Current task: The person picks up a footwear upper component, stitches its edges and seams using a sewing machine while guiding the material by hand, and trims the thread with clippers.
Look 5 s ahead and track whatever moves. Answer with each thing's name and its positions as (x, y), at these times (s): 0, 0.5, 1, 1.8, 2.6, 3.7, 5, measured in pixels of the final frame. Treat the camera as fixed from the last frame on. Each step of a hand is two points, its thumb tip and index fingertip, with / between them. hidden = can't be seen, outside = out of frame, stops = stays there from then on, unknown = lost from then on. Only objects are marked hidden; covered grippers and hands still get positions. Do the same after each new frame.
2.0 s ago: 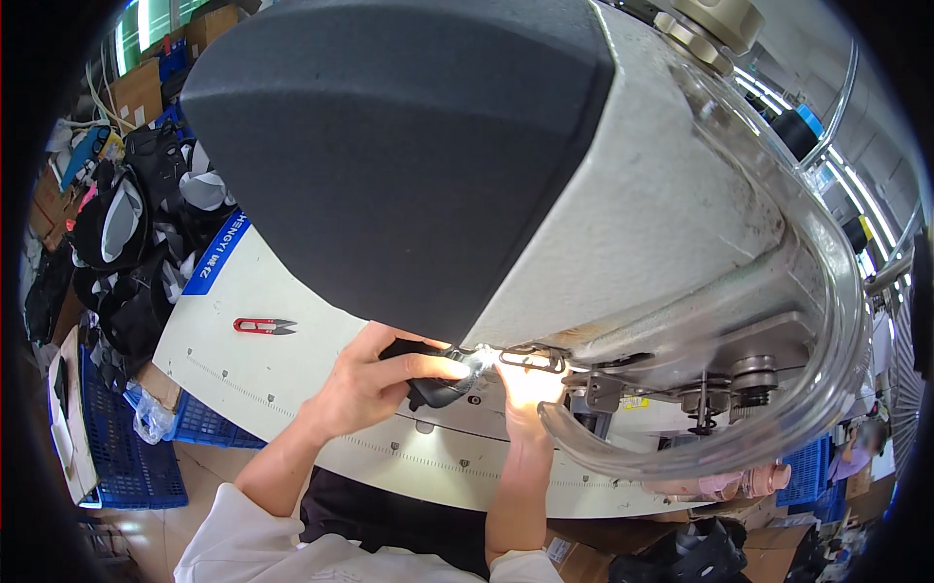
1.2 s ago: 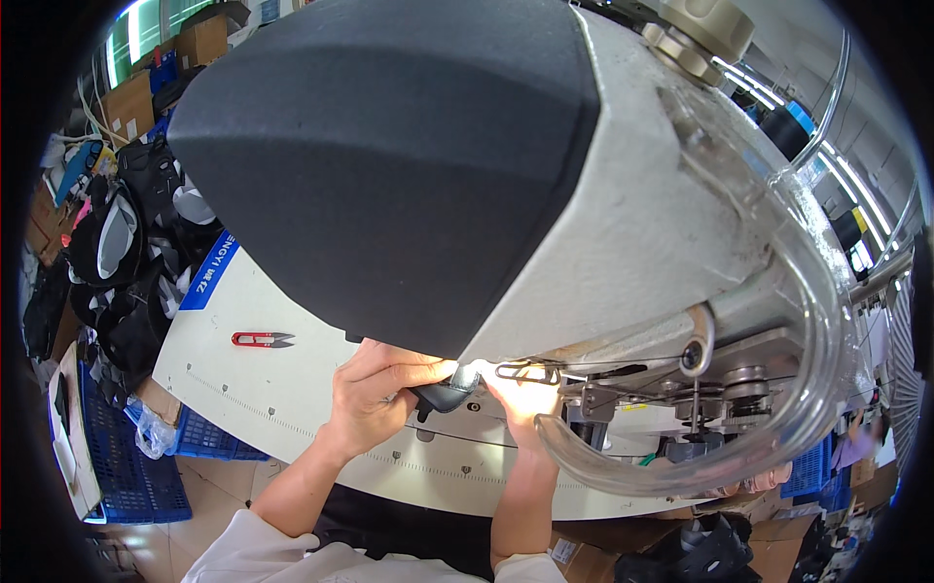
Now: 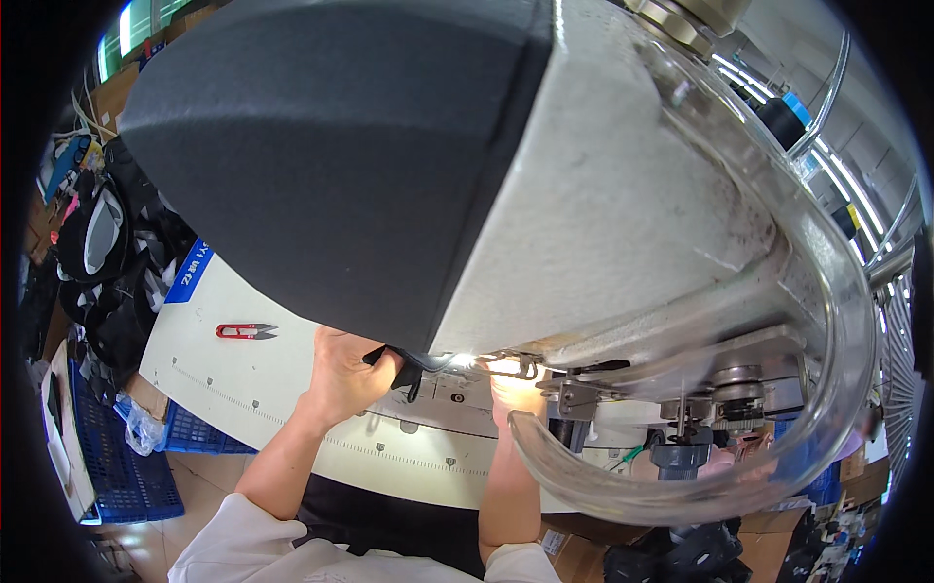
black shoe upper with strap: (409, 367) (411, 363) (429, 386) (423, 386) (422, 368) (349, 319) (395, 436)
left hand: (388, 352)/(406, 337) (388, 352)/(413, 335) (386, 391)/(426, 377) (385, 378)/(424, 366) (387, 359)/(420, 341) (314, 270)/(326, 235) (419, 313)/(431, 286)

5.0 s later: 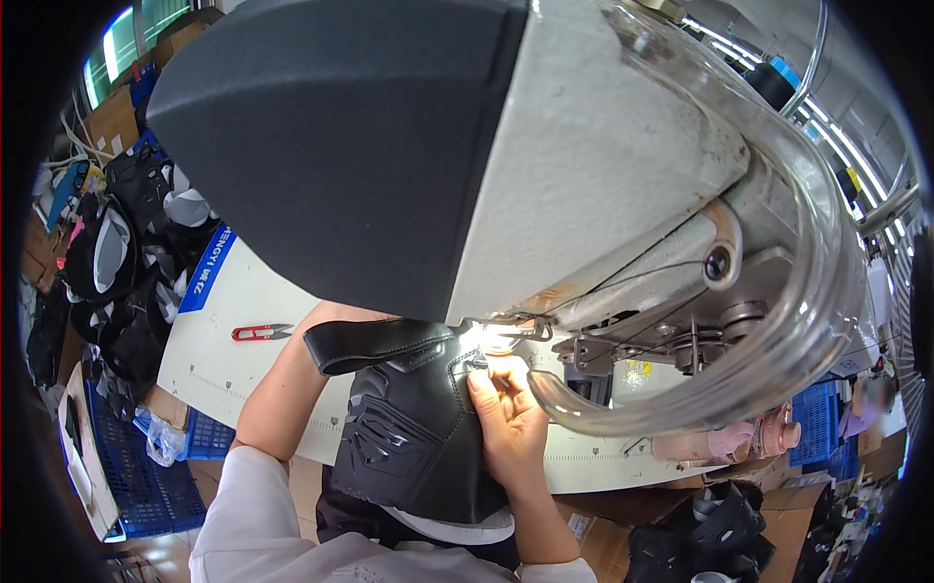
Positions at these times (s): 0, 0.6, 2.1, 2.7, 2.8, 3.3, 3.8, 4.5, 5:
black shoe upper with strap: (416, 423) (420, 426) (431, 403) (519, 469) (518, 472) (516, 479) (504, 475) (502, 479) (499, 481)
red thread clippers: (261, 332) (261, 332) (261, 332) (311, 375) (356, 418) (409, 453) (382, 422) (432, 398) (440, 415)
left hand: (433, 299)/(443, 273) (431, 280)/(441, 255) (417, 292)/(430, 262) (314, 382)/(319, 358) (360, 415)/(371, 394) (394, 455)/(407, 436) (369, 421)/(387, 404) (424, 401)/(436, 391) (451, 418)/(452, 405)
right hand: (475, 384)/(475, 367) (465, 386)/(466, 368) (490, 369)/(489, 367) (489, 478)/(509, 458) (489, 479)/(507, 460) (482, 480)/(501, 462) (459, 529)/(473, 516) (456, 550)/(466, 538) (451, 549)/(465, 539)

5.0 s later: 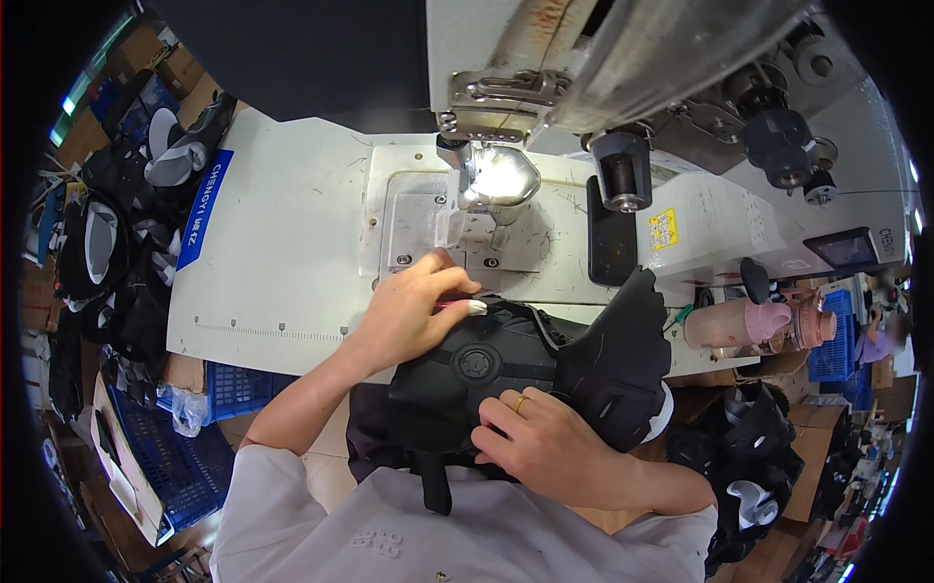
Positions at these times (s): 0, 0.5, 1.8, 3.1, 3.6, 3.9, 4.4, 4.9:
black shoe upper with strap: (528, 372) (561, 375) hidden hidden hidden hidden hidden hidden
black shoe upper with grey lining: (180, 150) (180, 150) (176, 145) (263, 312) (404, 352) (411, 365) (437, 325) (435, 315)
red thread clippers: (455, 302) (514, 357) (270, 233) stops
left hand: (468, 306)/(468, 292) (491, 363)/(515, 341) (206, 141)/(193, 151) (132, 328)/(153, 313) (265, 293)/(295, 233) (358, 293)/(352, 240) (433, 172)/(448, 168) (427, 190)/(431, 185)
right hand: (484, 458)/(497, 444) (622, 364)/(663, 341) (866, 397)/(884, 392) (329, 328)/(328, 277) (512, 324)/(490, 307) (636, 307)/(633, 270) (473, 285)/(480, 269) (466, 285)/(473, 254)

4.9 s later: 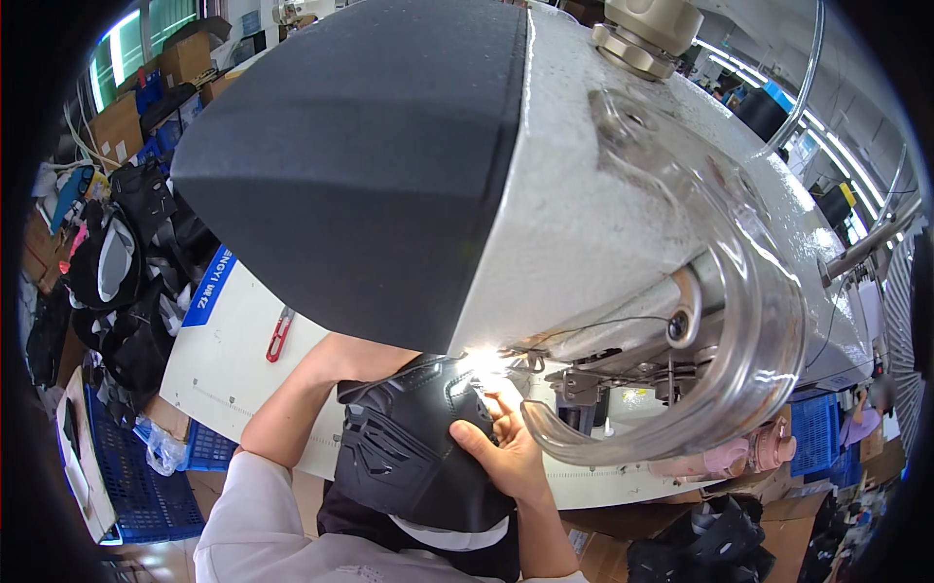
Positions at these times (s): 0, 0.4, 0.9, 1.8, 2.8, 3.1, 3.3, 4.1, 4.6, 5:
black shoe upper with grey lining: (423, 449) (422, 448) (419, 446) (425, 438) (438, 431) (427, 428) (423, 425) (414, 421) (409, 416) (400, 415)
right hand: (452, 426)/(461, 398) (447, 429)/(463, 385) (456, 420)/(471, 384) (467, 409)/(475, 390) (477, 398)/(491, 395) (461, 398)/(480, 389) (460, 396)/(480, 385) (453, 383)/(474, 398) (455, 412)/(481, 388) (446, 397)/(480, 381)

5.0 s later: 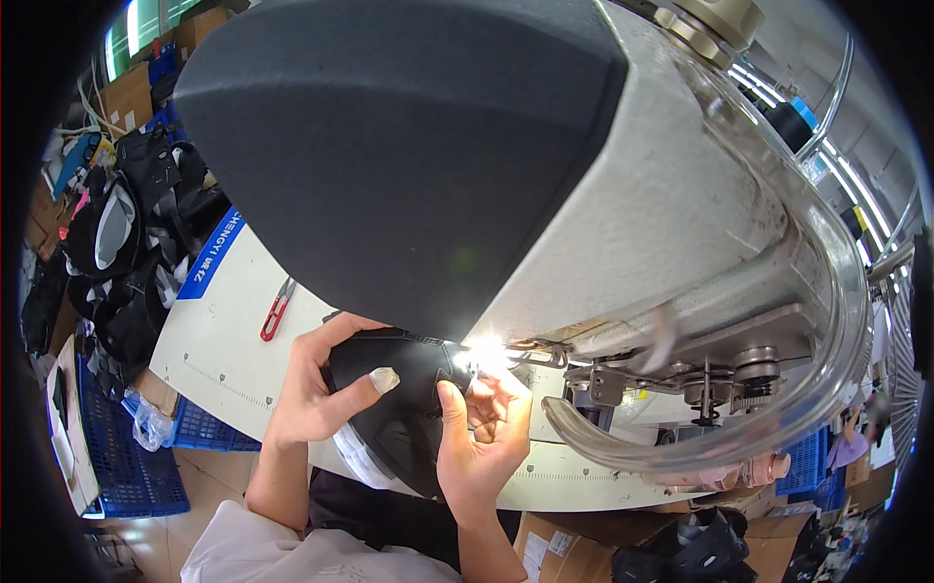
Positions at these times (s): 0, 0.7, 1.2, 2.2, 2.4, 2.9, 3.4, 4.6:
black shoe upper with grey lining: (397, 405) (416, 414) (451, 417) (408, 402) (406, 399) (385, 386) (375, 373) (400, 399)
left hand: (385, 380)/(394, 337) (408, 414)/(404, 352) (474, 443)/(444, 392) (407, 384)/(418, 336) (404, 358)/(416, 312) (390, 307)/(398, 284) (395, 220)/(392, 199) (400, 311)/(404, 282)
right hand: (446, 389)/(482, 375) (469, 402)/(492, 374) (508, 391)/(520, 376) (474, 376)/(500, 353) (467, 375)/(497, 354) (446, 381)/(484, 354) (430, 377)/(475, 349) (455, 388)/(483, 367)

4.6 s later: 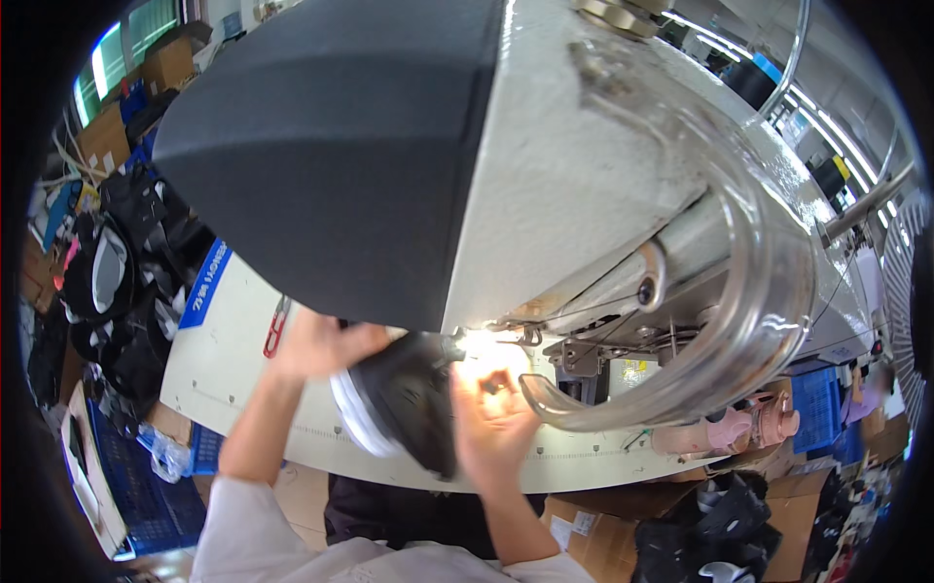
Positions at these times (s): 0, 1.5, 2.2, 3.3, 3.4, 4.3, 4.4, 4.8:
black shoe upper with grey lining: (401, 396) (424, 416) (413, 414) (434, 416) (435, 415) (433, 406) (433, 404) (427, 394)
left hand: (391, 311)/(391, 283) (437, 343)/(411, 306) (429, 318)/(429, 314) (461, 370)/(427, 366) (456, 368)/(427, 363) (438, 329)/(438, 310) (439, 324)/(441, 306) (439, 319)/(451, 303)
right hand: (453, 379)/(478, 356) (455, 405)/(464, 394) (449, 384)/(454, 379) (473, 421)/(468, 440) (474, 420)/(470, 441) (478, 405)/(462, 423) (478, 402)/(462, 420) (483, 392)/(461, 409)

